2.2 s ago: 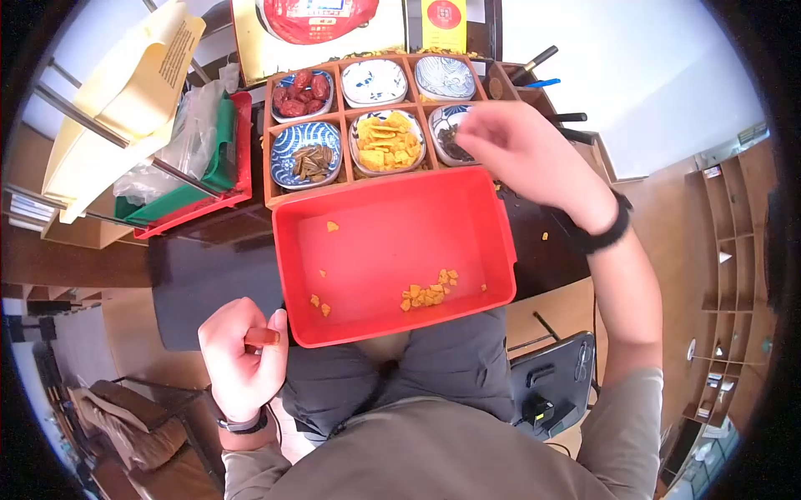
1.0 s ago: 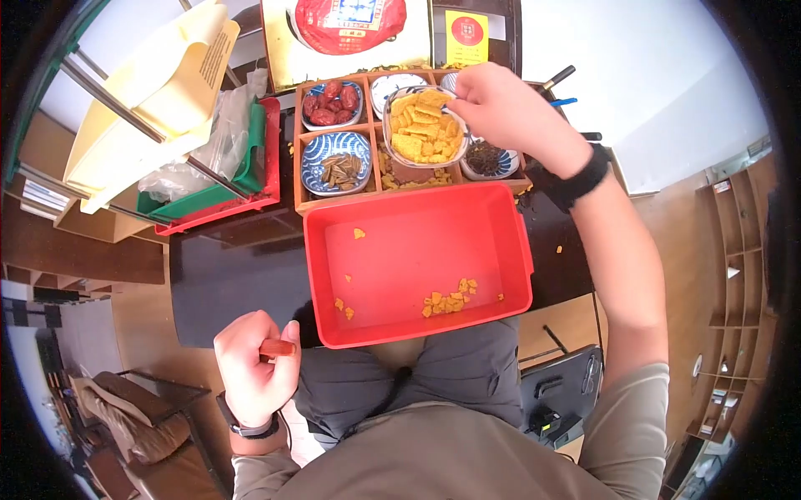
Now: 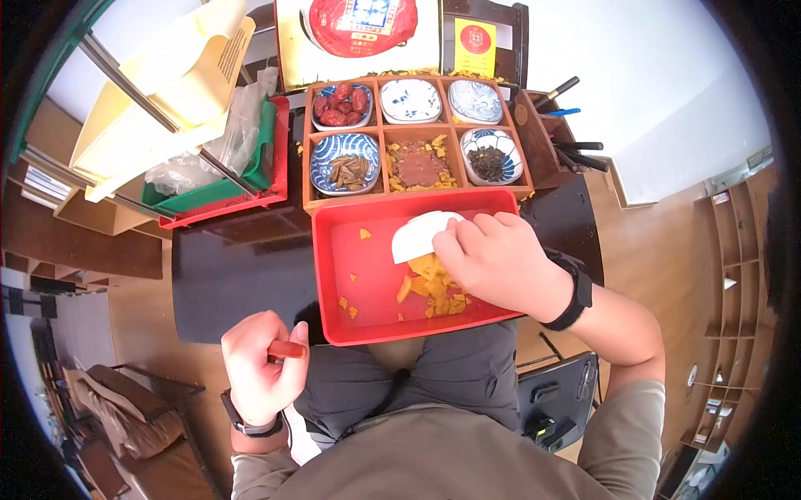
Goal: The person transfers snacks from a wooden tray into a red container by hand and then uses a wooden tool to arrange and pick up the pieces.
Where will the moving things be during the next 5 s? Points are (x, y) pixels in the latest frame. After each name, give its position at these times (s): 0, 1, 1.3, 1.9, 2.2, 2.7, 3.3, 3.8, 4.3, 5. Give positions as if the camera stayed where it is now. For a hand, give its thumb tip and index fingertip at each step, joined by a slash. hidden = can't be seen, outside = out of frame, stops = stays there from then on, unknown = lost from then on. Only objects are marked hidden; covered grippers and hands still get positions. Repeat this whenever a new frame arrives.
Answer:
white ceramic dish with blue leaf pattern: (423, 236) (435, 148) (423, 158) stops
reddish-brown wooden tongs: (284, 350) (291, 350) (297, 344) (321, 353) (412, 374) (469, 385) (529, 215) (500, 185) (490, 197) (487, 195)
left hand: (302, 327)/(276, 352) (308, 333)/(284, 354) (316, 338)/(292, 343) (334, 357)/(315, 335) (393, 379)/(398, 354) (433, 396)/(451, 384) (323, 227)/(315, 215) (346, 204)/(335, 196) (350, 214)/(344, 205) (383, 219)/(366, 215)
right hand: (458, 243)/(456, 237) (460, 123)/(472, 131) (444, 135)/(457, 137) (448, 146)/(458, 139) (436, 422)/(411, 336) (433, 398)/(441, 363) (509, 212)/(507, 204) (485, 194)/(481, 192) (478, 205)/(473, 203) (473, 205)/(470, 199)

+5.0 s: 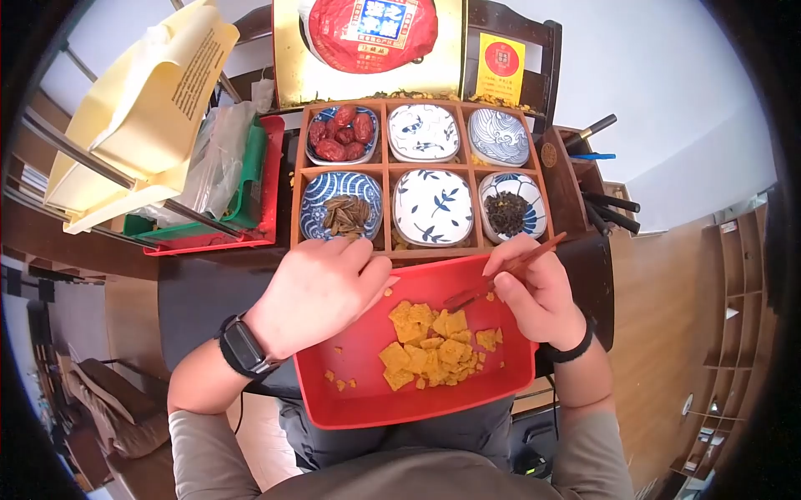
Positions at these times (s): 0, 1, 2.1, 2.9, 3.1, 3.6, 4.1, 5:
reddish-brown wooden tongs: (507, 270) (502, 276) (266, 389) (496, 283) (491, 280) (491, 268) (484, 280) (479, 307)
left hand: (381, 283)/(362, 280) (365, 275)/(357, 271) (372, 285)/(360, 280) (375, 274)/(355, 269) stops
right hand: (489, 280)/(485, 273) (492, 280)/(487, 274) (285, 374)/(281, 356) (467, 303)/(481, 291) (465, 300)/(477, 288) (470, 278)/(476, 271) (463, 292)/(472, 282) (463, 333)/(478, 313)

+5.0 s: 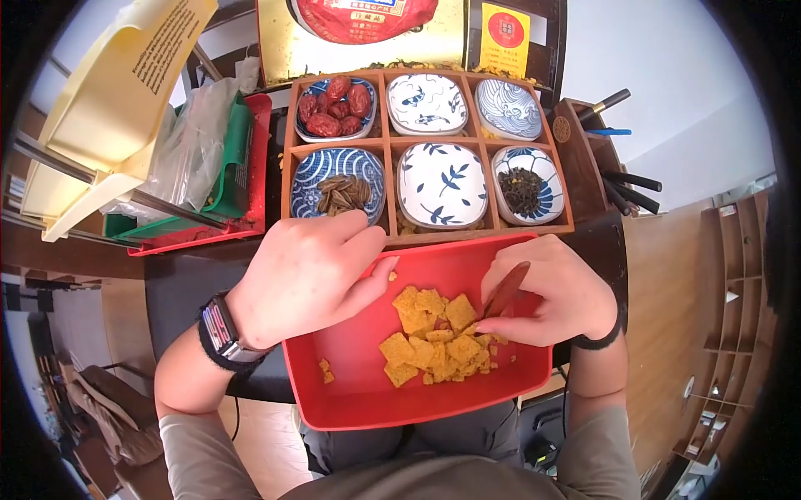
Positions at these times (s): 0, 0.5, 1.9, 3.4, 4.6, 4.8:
reddish-brown wooden tongs: (499, 297) (503, 295) (542, 226) (546, 279) (521, 275) (513, 287)
square yellow cracker: hidden (466, 325) (458, 212) (440, 197) stops
left hand: (378, 263)/(354, 258) (378, 263)/(354, 258) (388, 271)/(337, 260) (381, 253)/(342, 251) stops
right hand: (482, 327)/(499, 304) (482, 318)/(504, 305) (520, 222)/(529, 221) (503, 284)/(520, 274) (494, 277)/(502, 269) (487, 291)/(493, 282)

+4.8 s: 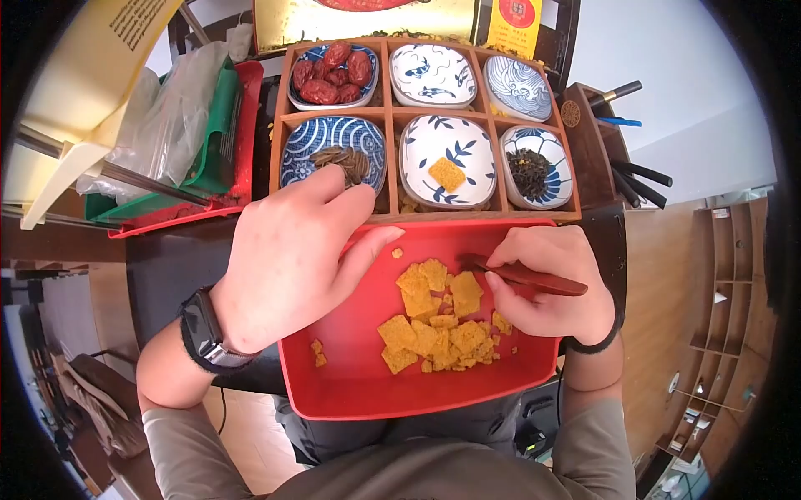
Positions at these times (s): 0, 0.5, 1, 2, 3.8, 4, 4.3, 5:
reddish-brown wooden tongs: (523, 275) (545, 269) (530, 289) (520, 304) (537, 293) (539, 293) (531, 293) (523, 288)
square yellow cracker: (466, 292) (474, 304) (462, 311) (466, 317) (472, 317) (470, 315) (468, 314) (462, 312)
right hand: (494, 278)/(502, 268) (508, 278)/(520, 273) (499, 301)/(512, 291) (495, 314)/(500, 303) (508, 308)/(520, 297) (509, 308)/(520, 298) (499, 306)/(518, 298) (494, 303)/(513, 300)

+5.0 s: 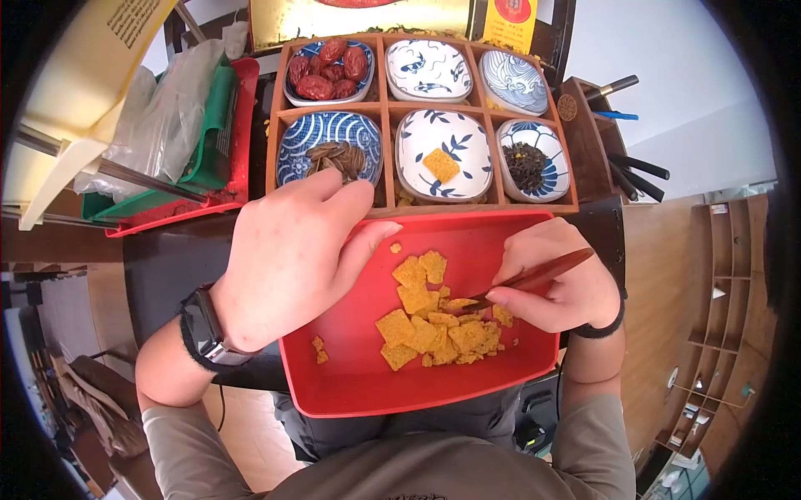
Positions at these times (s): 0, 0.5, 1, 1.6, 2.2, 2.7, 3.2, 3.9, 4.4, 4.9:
reddish-brown wooden tongs: (521, 281) (563, 229) (560, 194) (567, 208) (543, 290) (522, 297) (519, 299) (549, 254) (571, 205) (565, 194)
square yellow cracker: (459, 305) (476, 258) (474, 170) (445, 175) stops
square yellow cracker: hidden (443, 321) (443, 321) (443, 321) (443, 321) (438, 318) (438, 319) (439, 283) (460, 198) (463, 177)
right hand: (492, 296)/(511, 293) (550, 215)/(559, 227) (543, 184)/(545, 183) (546, 195)/(555, 199) (501, 300)/(517, 297) (485, 318)/(500, 304) (484, 322)/(495, 308) (517, 259)/(526, 258) (561, 186)/(565, 193) (548, 183)/(553, 182)

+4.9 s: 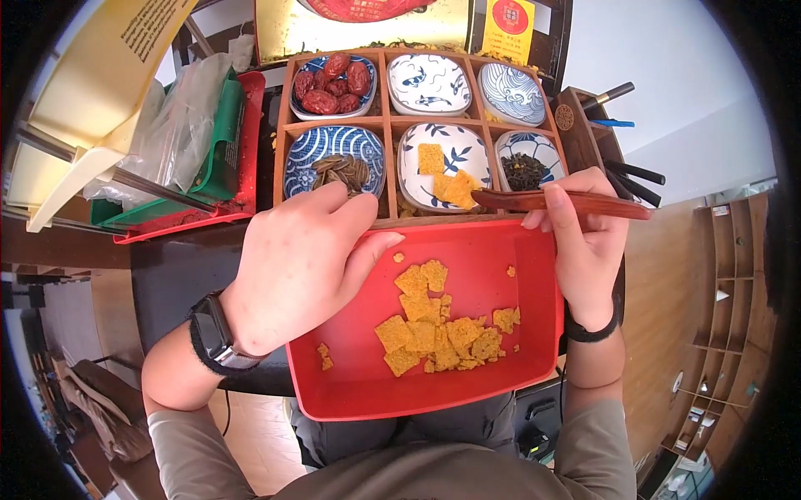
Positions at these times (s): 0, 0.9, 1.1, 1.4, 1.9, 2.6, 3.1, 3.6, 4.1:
reddish-brown wooden tongs: (561, 203) (561, 206) (556, 252) (557, 267) (542, 301) (526, 304) (522, 308) (525, 304) (550, 260)
square yellow cracker: (463, 332) (463, 332) (463, 332) (463, 332) (463, 332) (463, 332) (452, 338) (452, 338) (451, 310)
right hand: (544, 193)/(548, 191) (543, 199)/(544, 193) (532, 245)/(538, 241) (519, 264)/(536, 267) (494, 312)/(529, 307) (487, 324)/(513, 311) (489, 333)/(504, 315) (496, 326)/(496, 315) (531, 260)/(531, 251)

